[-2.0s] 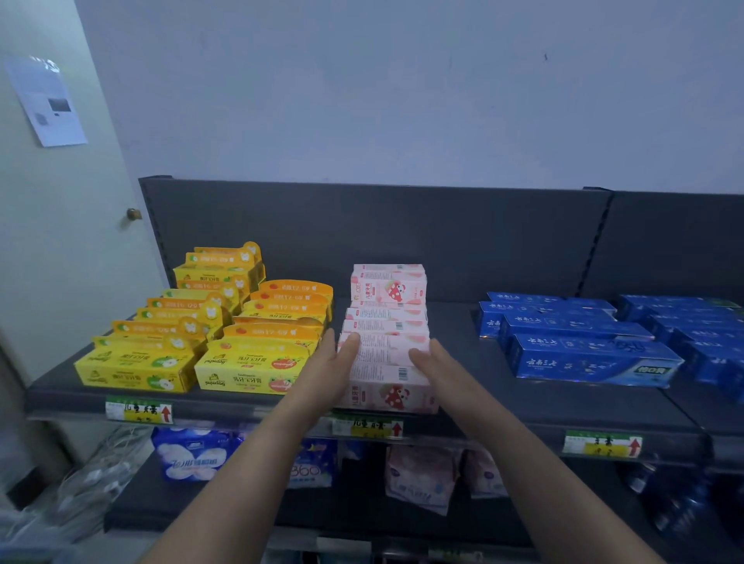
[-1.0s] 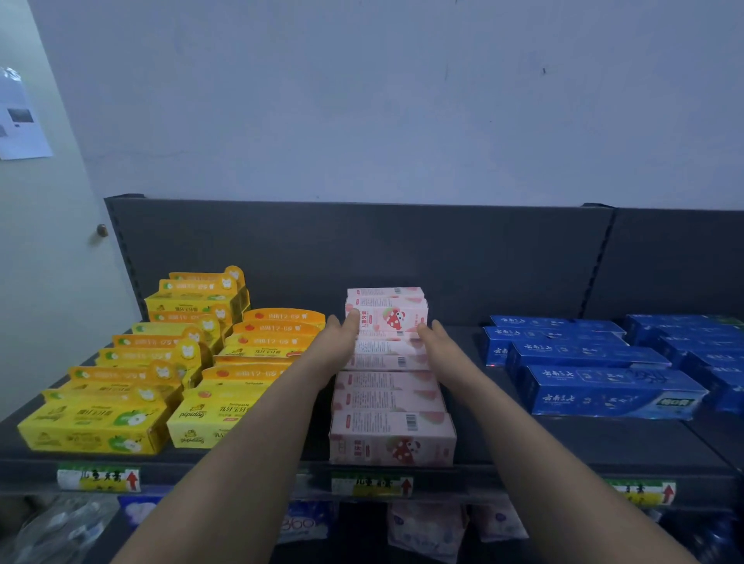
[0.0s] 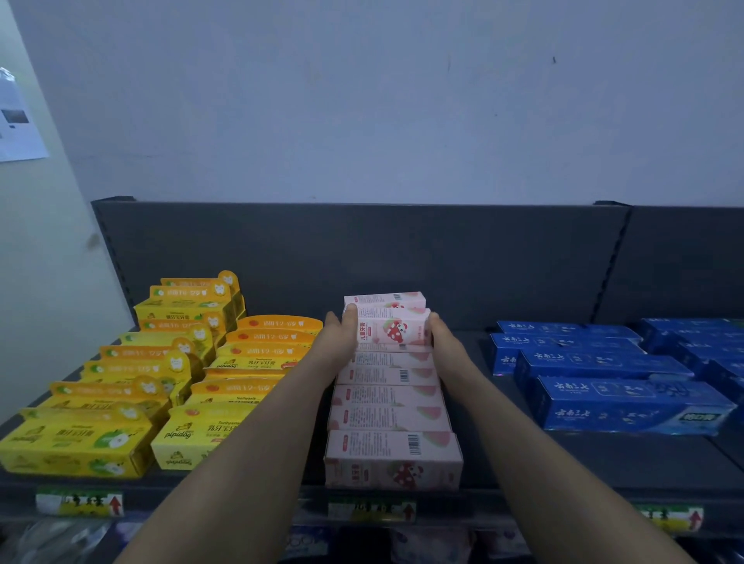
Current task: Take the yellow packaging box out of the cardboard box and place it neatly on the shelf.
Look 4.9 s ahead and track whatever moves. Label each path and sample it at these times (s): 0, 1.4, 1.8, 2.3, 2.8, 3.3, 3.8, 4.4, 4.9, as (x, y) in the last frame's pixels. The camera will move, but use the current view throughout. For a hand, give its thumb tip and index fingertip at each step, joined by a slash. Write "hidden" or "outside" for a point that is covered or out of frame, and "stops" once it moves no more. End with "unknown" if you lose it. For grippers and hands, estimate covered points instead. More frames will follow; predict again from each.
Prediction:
blue toothpaste box with black scribble: (630, 407) (630, 407) (630, 407) (630, 407) (639, 414) (646, 450) stops
bunch of three blue toothpaste boxes: (578, 349) (578, 349) (578, 349) (578, 349) (578, 349) (578, 349) (580, 358) (556, 358) (560, 369)
left hand: (352, 303)/(334, 317) (375, 336)/(340, 296) (415, 332)/(397, 304) (577, 434)/(534, 384) (606, 427)/(573, 388) (616, 458)/(565, 417) (585, 351)/(489, 330) (546, 320)/(482, 319) (543, 326)/(498, 321)
right hand: (431, 309)/(420, 323) (415, 301)/(417, 315) (464, 342)/(476, 319) (695, 437)/(716, 389) (707, 443)/(710, 380) (740, 470)/(723, 413) (664, 358)/(670, 336) (636, 320)/(639, 319) (653, 334)/(639, 329)

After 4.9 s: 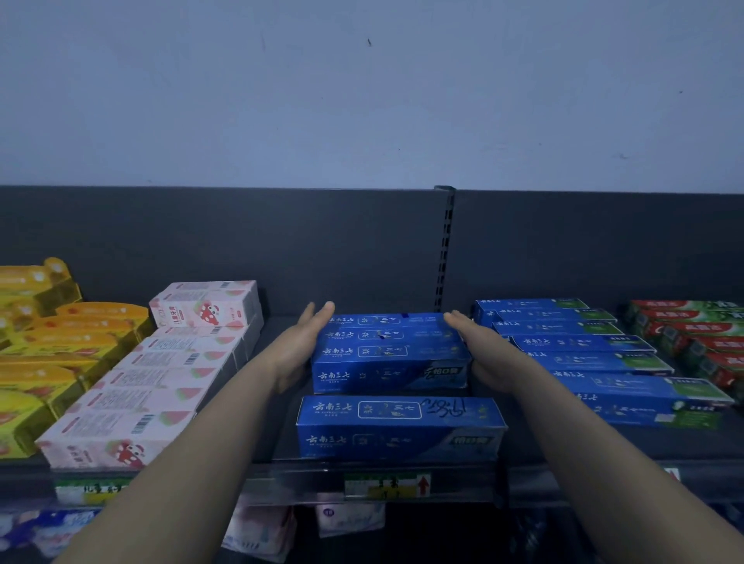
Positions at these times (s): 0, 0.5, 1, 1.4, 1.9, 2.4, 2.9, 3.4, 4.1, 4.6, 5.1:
blue toothpaste box with black scribble: (401, 427) (401, 427) (397, 430) (397, 430) (387, 429) (374, 431) stops
bunch of three blue toothpaste boxes: (388, 350) (392, 360) (388, 365) (386, 365) (387, 363) (357, 365) stops
blue and green toothpaste box: (639, 398) (639, 398) (639, 398) (639, 398) (639, 398) (639, 398) (640, 402) (636, 408) (655, 426) stops
bunch of blue and green toothpaste boxes: (570, 340) (570, 340) (570, 340) (570, 340) (570, 340) (570, 340) (570, 340) (569, 344) (546, 342) (541, 343) (558, 356)
left hand: (335, 306)/(316, 304) (356, 345)/(328, 321) (345, 362)/(316, 337) (342, 379)/(317, 350) (338, 384)/(315, 353) (490, 343)/(463, 305) (584, 359)/(502, 343) (565, 348)/(505, 345) (527, 304)/(478, 308) (544, 310)/(508, 309) (568, 329)/(520, 326)
right hand: (443, 313)/(452, 309) (441, 349)/(446, 321) (444, 372)/(456, 337) (448, 382)/(453, 352) (452, 385)/(463, 357) (620, 374)/(617, 344) (707, 373)/(696, 350) (677, 347)/(667, 334) (628, 300)/(621, 301) (592, 322)/(579, 310) (627, 348)/(607, 333)

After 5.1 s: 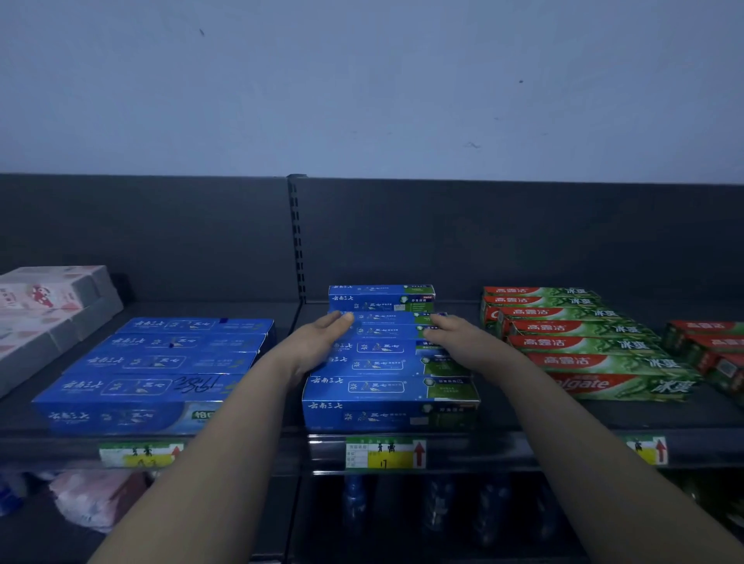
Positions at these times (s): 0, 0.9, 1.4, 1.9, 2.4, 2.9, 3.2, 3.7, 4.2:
bunch of blue and green toothpaste boxes: (387, 338) (389, 348) (389, 348) (389, 345) (411, 342) stops
blue and green toothpaste box: (381, 297) (382, 300) (386, 309) (388, 309) (352, 306) stops
bunch of red and green Colgate boxes: (599, 363) (599, 363) (599, 363) (599, 363) (599, 363) (593, 360) (602, 364) (618, 382) (632, 383)
left hand: (356, 309)/(343, 309) (355, 283)/(328, 278) (355, 293)/(330, 290) (353, 306)/(345, 318) (430, 278)/(393, 256) (570, 324)/(488, 312) (570, 335)/(519, 331) (584, 352)/(538, 344) (554, 306)/(501, 304)
right hand: (426, 329)/(427, 315) (414, 288)/(419, 278) (429, 296)/(433, 289) (427, 313)/(438, 300) (511, 301)/(516, 273) (651, 339)/(657, 315) (658, 341)/(656, 323) (664, 366)/(661, 334) (634, 308)/(637, 294)

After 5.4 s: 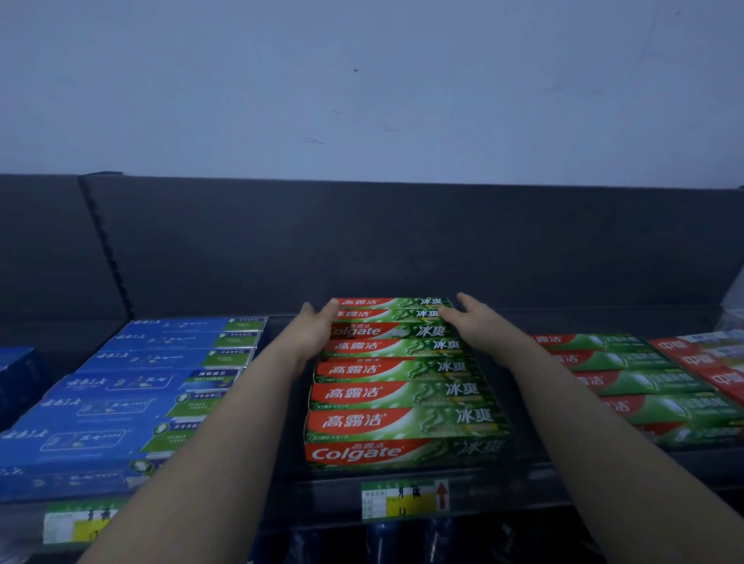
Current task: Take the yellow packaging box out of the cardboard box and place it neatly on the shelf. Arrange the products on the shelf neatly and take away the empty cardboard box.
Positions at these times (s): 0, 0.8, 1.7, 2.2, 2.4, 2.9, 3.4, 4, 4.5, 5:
bunch of red and green Colgate boxes: (389, 317) (390, 322) (381, 336) (381, 336) (381, 336) (381, 336) (381, 336) (381, 336) hidden hidden
left hand: (337, 298)/(311, 305) (337, 291)/(328, 303) (375, 285)/(343, 273) (499, 326)/(452, 304) (458, 331)/(420, 309) (296, 355)/(274, 326) (43, 446)/(83, 394) outside unknown
right hand: (437, 304)/(459, 290) (433, 302)/(451, 295) (495, 315)/(499, 290) (627, 357)/(612, 337) (575, 362)/(563, 338) (413, 361)/(410, 326) (231, 445)/(256, 387) unknown

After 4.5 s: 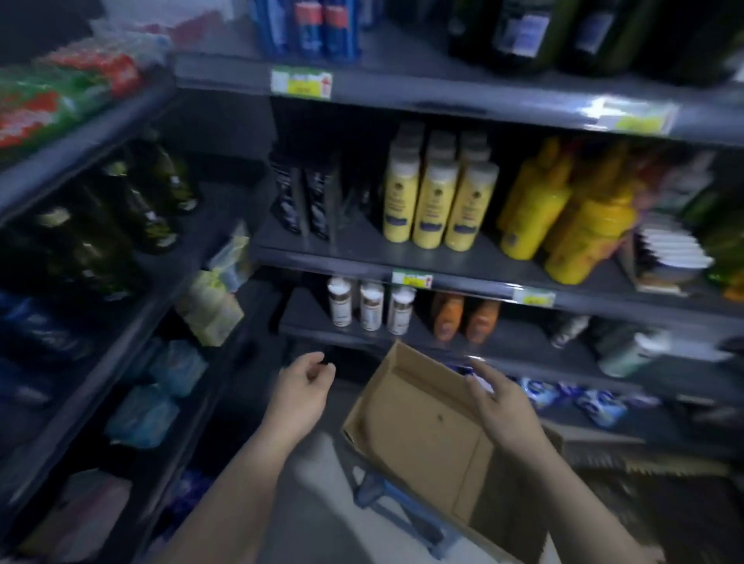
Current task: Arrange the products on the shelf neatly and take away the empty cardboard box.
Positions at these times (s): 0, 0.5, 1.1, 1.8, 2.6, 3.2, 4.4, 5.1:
empty cardboard box: (448, 448) (448, 423) (447, 442) (487, 457) outside outside hidden hidden
left hand: (330, 361)/(324, 349) (382, 383)/(382, 373) (371, 400)/(382, 387) (394, 384)/(414, 372) outside outside unknown
right hand: (467, 377)/(468, 359) (506, 450)/(514, 434) (527, 509)/(541, 495) outside/(605, 541) outside unknown

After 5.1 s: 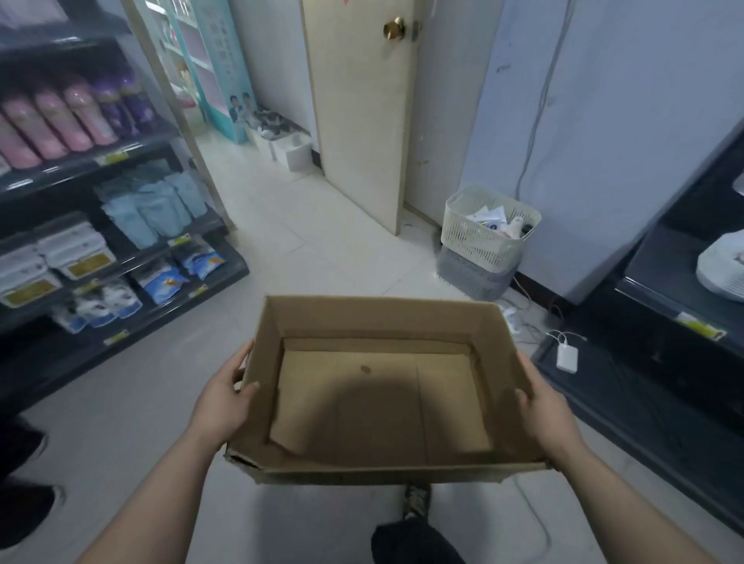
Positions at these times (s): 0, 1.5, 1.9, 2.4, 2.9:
empty cardboard box: (386, 391) (487, 160) (505, 166) (507, 175) (509, 174)
left hand: (257, 383)/(254, 338) (429, 143)/(437, 127) (456, 146)/(464, 134) (465, 158)/(475, 146) (468, 156)/(470, 144)
right hand: (519, 388)/(516, 342) (558, 184)/(569, 162) (564, 191)/(576, 175) (559, 202)/(572, 188) (555, 198)/(571, 187)

